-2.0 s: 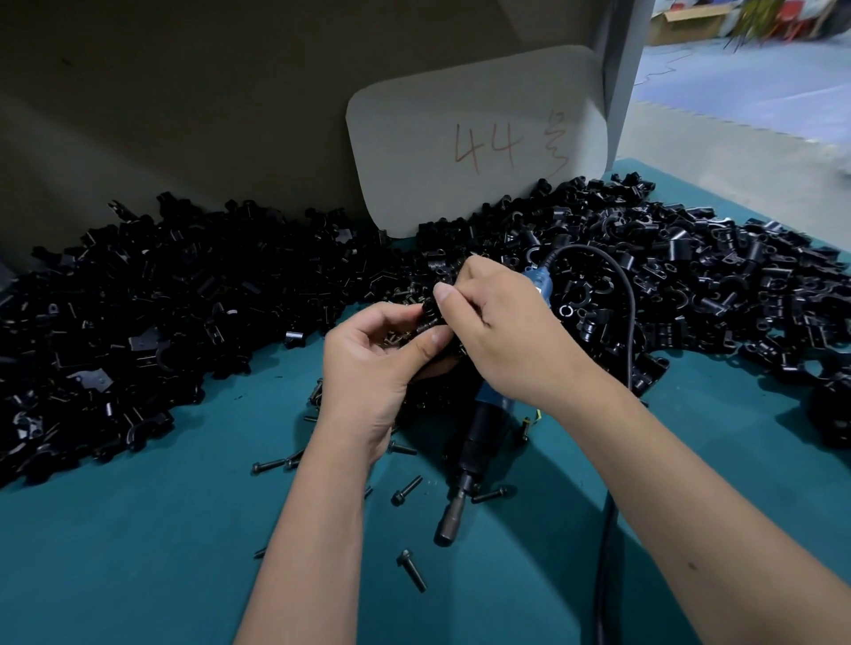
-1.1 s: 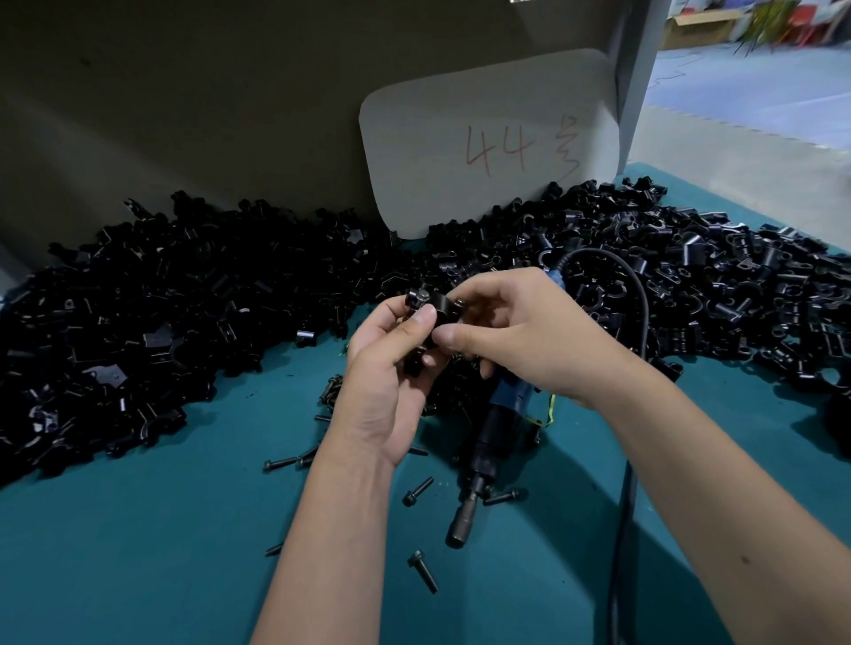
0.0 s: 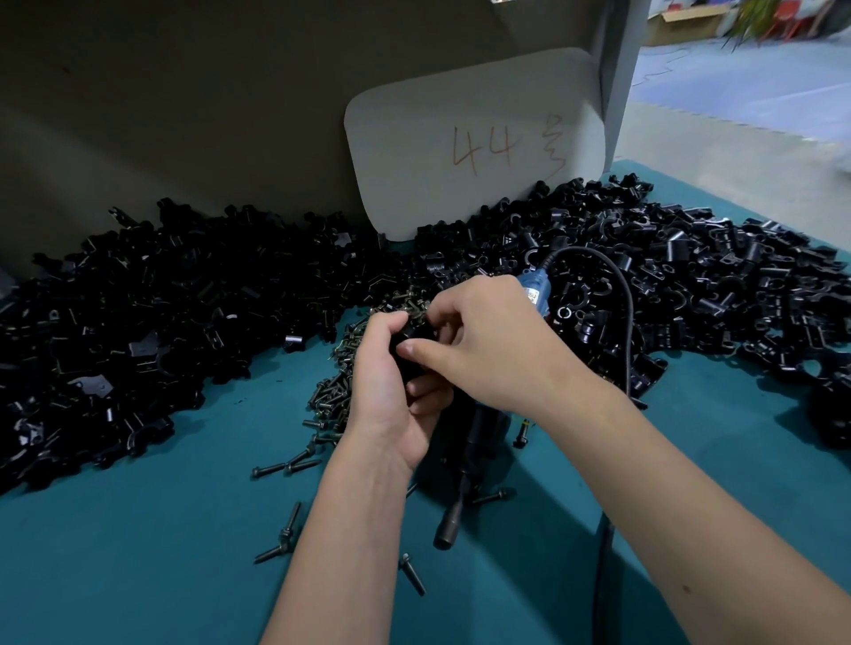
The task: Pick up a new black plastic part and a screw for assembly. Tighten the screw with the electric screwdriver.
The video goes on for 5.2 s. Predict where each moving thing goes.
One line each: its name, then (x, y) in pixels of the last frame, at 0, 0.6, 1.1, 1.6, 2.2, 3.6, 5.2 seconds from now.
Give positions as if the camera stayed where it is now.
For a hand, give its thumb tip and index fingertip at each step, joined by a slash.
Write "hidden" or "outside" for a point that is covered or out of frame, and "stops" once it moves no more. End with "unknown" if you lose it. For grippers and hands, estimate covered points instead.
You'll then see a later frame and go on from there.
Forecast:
blue electric screwdriver: (489, 415) (492, 385) (608, 204) (651, 229) (633, 243) (621, 245) hidden
black plastic clamp with screws: (415, 346) (392, 340) (423, 352) (449, 367) (466, 389) (474, 390) hidden
left hand: (411, 313)/(440, 342) (389, 314)/(397, 344) (426, 328)/(412, 347) (461, 348)/(452, 356) (477, 369)/(458, 378) (481, 376)/(465, 386) unknown
right hand: (402, 342)/(456, 354) (459, 330)/(537, 292) (673, 146)/(617, 175) (672, 120)/(666, 179) (630, 149)/(646, 189) (617, 152)/(626, 191) unknown

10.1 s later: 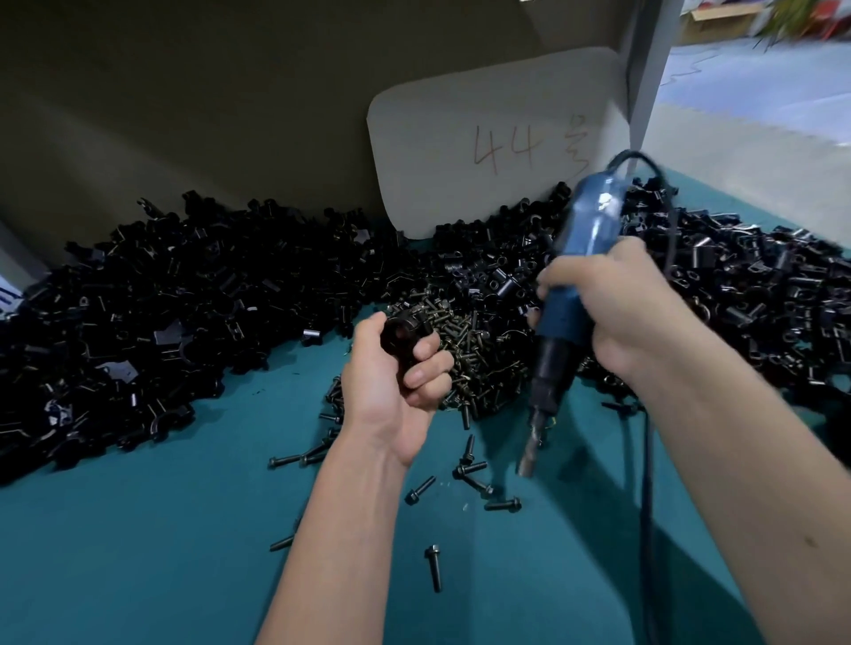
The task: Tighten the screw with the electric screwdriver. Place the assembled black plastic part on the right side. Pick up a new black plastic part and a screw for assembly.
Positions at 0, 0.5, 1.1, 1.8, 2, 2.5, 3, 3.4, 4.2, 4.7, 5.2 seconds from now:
blue electric screwdriver: (566, 313) (515, 376) (497, 391) stops
black plastic clamp with screws: (404, 338) (432, 347) (821, 384) hidden hidden hidden hidden hidden hidden hidden hidden
black plastic clamp body: hidden hidden hidden hidden hidden hidden hidden (351, 331) (438, 314) (447, 316) (450, 314)
black plastic clamp half: hidden hidden hidden hidden (666, 372) (582, 318) (423, 325) (458, 302) (468, 285) (464, 293) (459, 298)
left hand: (386, 315)/(401, 341) (395, 285)/(426, 310) (800, 383)/(794, 428) (618, 361)/(638, 369) (608, 361)/(633, 370) (533, 310)/(556, 313) (367, 323)/(365, 314) (371, 300)/(349, 314) (441, 337)/(443, 287) (454, 336)/(455, 293) (458, 315)/(447, 287)
right hand: (531, 277)/(568, 250) (458, 290)/(466, 271) (839, 403)/(817, 394) (680, 392)/(660, 380) (659, 395)/(667, 389) (587, 260)/(589, 298) (409, 333)/(397, 335) (426, 315)/(436, 306) (482, 291)/(475, 260) (471, 312)/(471, 273) (474, 318)/(467, 290)

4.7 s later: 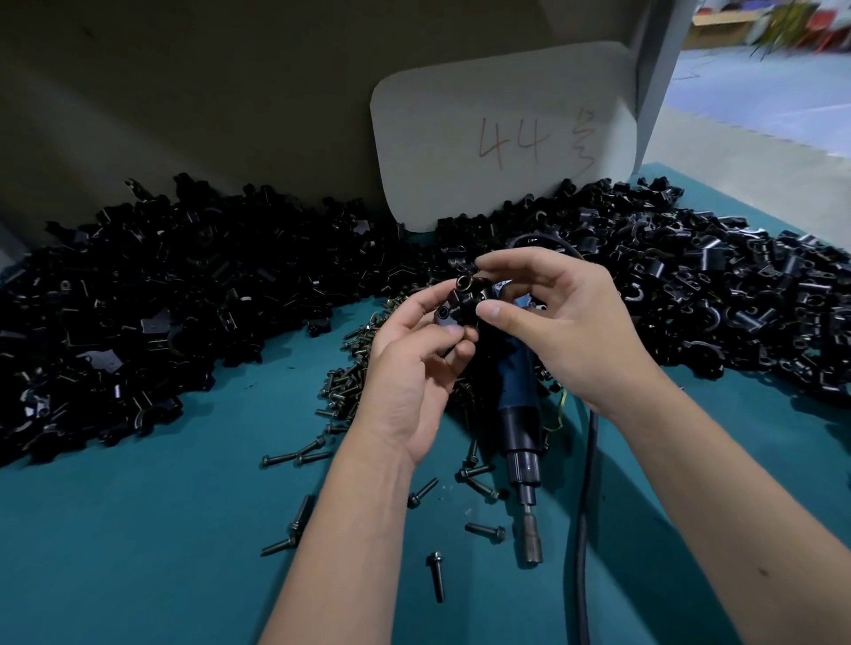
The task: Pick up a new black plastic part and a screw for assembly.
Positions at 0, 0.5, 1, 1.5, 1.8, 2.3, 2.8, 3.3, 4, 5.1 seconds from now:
black plastic clamp body: (453, 313) (458, 310) (463, 313) (381, 309) (396, 306) (465, 310) (462, 307) (456, 308) (461, 333) (448, 344)
black plastic clamp half: (473, 289) (467, 293) (470, 297) (388, 287) (403, 288) (475, 295) (468, 293) (462, 293) (465, 318) (455, 329)
dark metal screw: (423, 492) (423, 492) (423, 492) (423, 492) (453, 407) (502, 267) (481, 281) (474, 284) (465, 304) (450, 299)
left hand: (460, 334)/(463, 288) (467, 311)/(455, 282) (462, 315)/(455, 291) (378, 288)/(380, 289) (392, 295)/(387, 297) (459, 311)/(458, 292) (456, 302)/(458, 294) (482, 330)/(456, 294) (451, 288)/(477, 294) (453, 290)/(491, 299)
right hand: (480, 309)/(481, 268) (482, 315)/(476, 286) (485, 329)/(471, 281) (432, 434)/(433, 420) (419, 495)/(405, 487) (507, 268)/(510, 256) (484, 289)/(487, 282) (488, 293)/(483, 289) (475, 310)/(473, 305) (460, 301)/(458, 306)

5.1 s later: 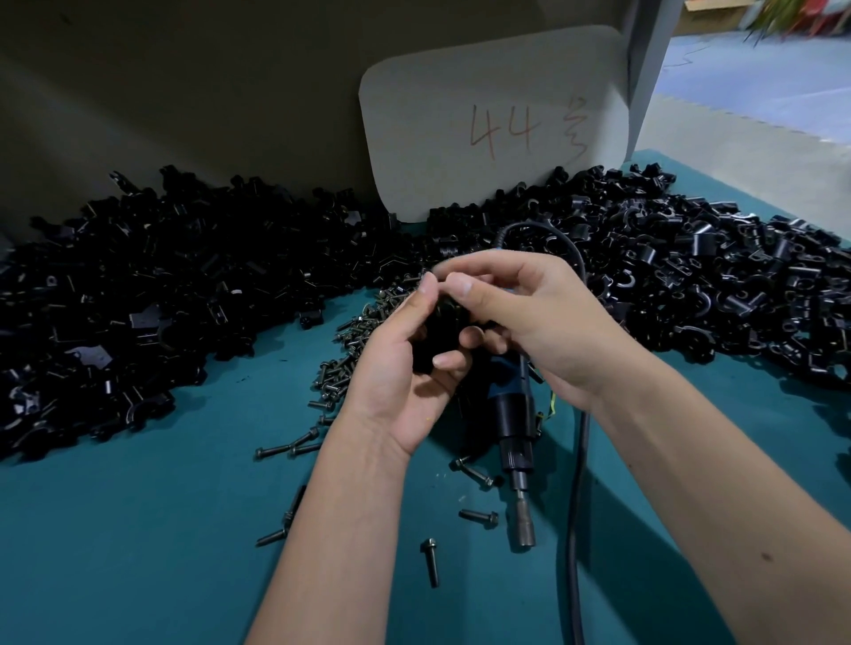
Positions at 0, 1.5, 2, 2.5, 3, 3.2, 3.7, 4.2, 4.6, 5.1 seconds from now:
black plastic clamp body: (439, 332) (435, 311) (471, 314) (463, 308) (458, 294) (459, 295) (470, 300) (467, 292) stops
black plastic clamp half: (445, 317) (445, 299) (471, 294) (462, 289) (454, 275) (455, 277) (468, 288) (464, 278) stops
dark metal screw: (476, 475) (475, 240) (468, 273) (460, 275) (459, 280) (461, 280) hidden hidden hidden hidden
left hand: (443, 278)/(481, 286) (407, 287)/(436, 278) (464, 293)/(473, 267) (455, 292)/(445, 287) (455, 301)/(445, 275) (458, 300)/(445, 276) (472, 311)/(466, 290) (467, 310)/(461, 287) (465, 309)/(459, 290) (474, 313)/(468, 292)
right hand: (450, 289)/(448, 294) (479, 250)/(473, 236) (475, 270)/(477, 262) (471, 278)/(466, 268) (478, 279)/(470, 264) (475, 279)/(467, 269) (477, 250)/(504, 311) (474, 267)/(498, 302) (470, 281)/(484, 294) (477, 273)/(497, 306)

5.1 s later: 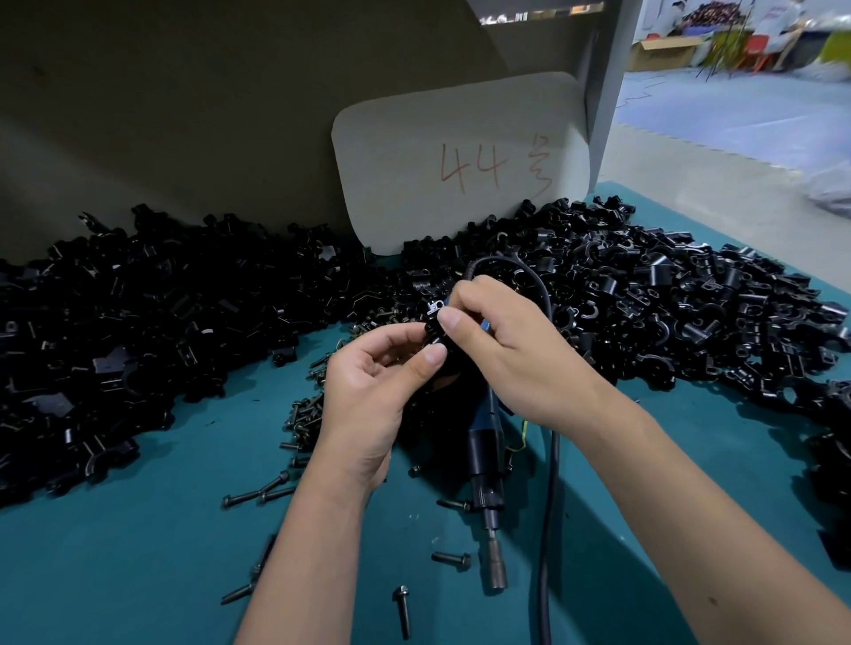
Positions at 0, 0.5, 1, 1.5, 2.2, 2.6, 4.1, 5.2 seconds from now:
black plastic clamp body: (437, 331) (436, 334) (441, 336) (431, 333) (419, 331) (427, 331) (409, 322) (383, 361)
black plastic clamp half: (435, 319) (433, 322) (437, 324) (430, 321) (423, 319) (427, 317) (414, 308) hidden
left hand: (441, 352)/(436, 331) (437, 354)/(430, 331) (445, 355)/(437, 333) (444, 346)/(427, 323) (405, 339)/(408, 322) (416, 340)/(414, 317) (393, 330)/(388, 307) (380, 330)/(372, 355)
right hand: (443, 313)/(463, 344) (443, 316)/(467, 354) (442, 302)/(467, 342) (448, 318)/(458, 346) (460, 300)/(481, 338) (444, 297)/(474, 346) (421, 332)/(433, 322) (422, 374)/(498, 342)

